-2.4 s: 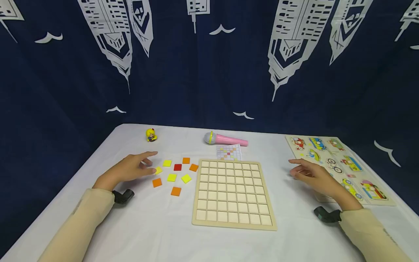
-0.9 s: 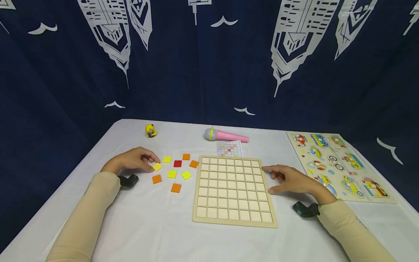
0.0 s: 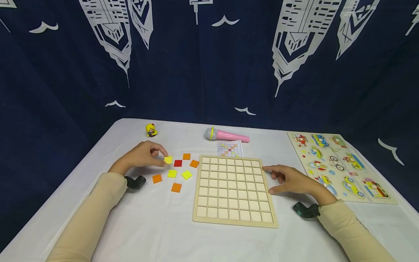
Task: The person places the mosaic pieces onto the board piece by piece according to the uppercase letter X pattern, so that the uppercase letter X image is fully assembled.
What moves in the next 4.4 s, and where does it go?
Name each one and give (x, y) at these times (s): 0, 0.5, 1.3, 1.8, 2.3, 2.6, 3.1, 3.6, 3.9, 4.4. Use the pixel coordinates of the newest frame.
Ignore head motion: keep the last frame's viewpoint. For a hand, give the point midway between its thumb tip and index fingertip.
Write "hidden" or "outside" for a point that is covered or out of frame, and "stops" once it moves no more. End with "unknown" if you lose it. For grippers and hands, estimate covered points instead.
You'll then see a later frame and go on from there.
yellow square tile: (168, 160) (181, 159) (203, 161) (210, 165) (214, 167) stops
left hand: (171, 161) (184, 161) (206, 164) (213, 165) (217, 168) (217, 168) (216, 168) (207, 165) (195, 167) (168, 174)

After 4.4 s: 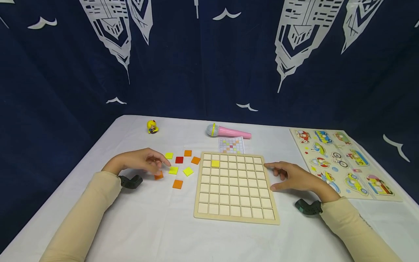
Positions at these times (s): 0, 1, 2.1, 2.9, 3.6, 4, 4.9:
orange square tile: (159, 176) (158, 175) (176, 167) (198, 162) (220, 162) (231, 162) (248, 163)
left hand: (169, 171) (163, 176) (178, 168) (201, 164) (222, 164) (233, 164) (250, 165)

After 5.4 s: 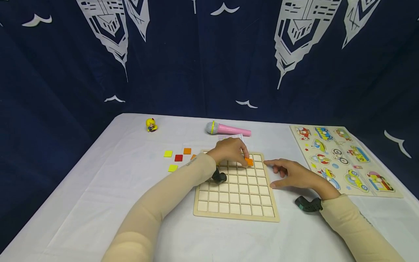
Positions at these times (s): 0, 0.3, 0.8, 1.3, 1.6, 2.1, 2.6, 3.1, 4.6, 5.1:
left hand: (251, 163) (252, 165) (253, 166) (249, 170) (240, 176) (217, 163) (190, 147) (174, 146) (172, 154) (177, 151)

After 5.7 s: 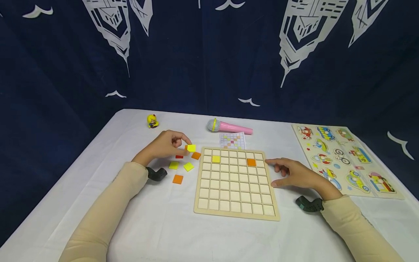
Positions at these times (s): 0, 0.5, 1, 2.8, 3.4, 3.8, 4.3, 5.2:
yellow square tile: (191, 148) (206, 155) (217, 162) (225, 167) stops
left hand: (194, 150) (208, 157) (220, 163) (224, 167) (210, 157) (198, 151) (186, 148) (180, 172)

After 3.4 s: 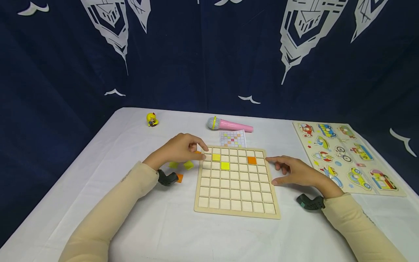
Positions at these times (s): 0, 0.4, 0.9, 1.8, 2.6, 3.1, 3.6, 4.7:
orange square tile: (180, 178) (180, 178) (180, 178) (180, 178) (179, 180) (184, 180) (193, 173) (230, 165)
left hand: (210, 155) (198, 149) (186, 146) (180, 171) (184, 179) (186, 180) (195, 174) (231, 166)

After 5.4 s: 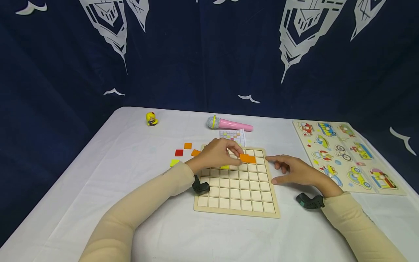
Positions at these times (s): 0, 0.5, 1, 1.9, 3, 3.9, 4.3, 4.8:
orange square tile: (244, 158) (244, 161) (243, 166) stops
left hand: (246, 160) (246, 163) (245, 168) (242, 166) (226, 154) (186, 148) (183, 151) (184, 154)

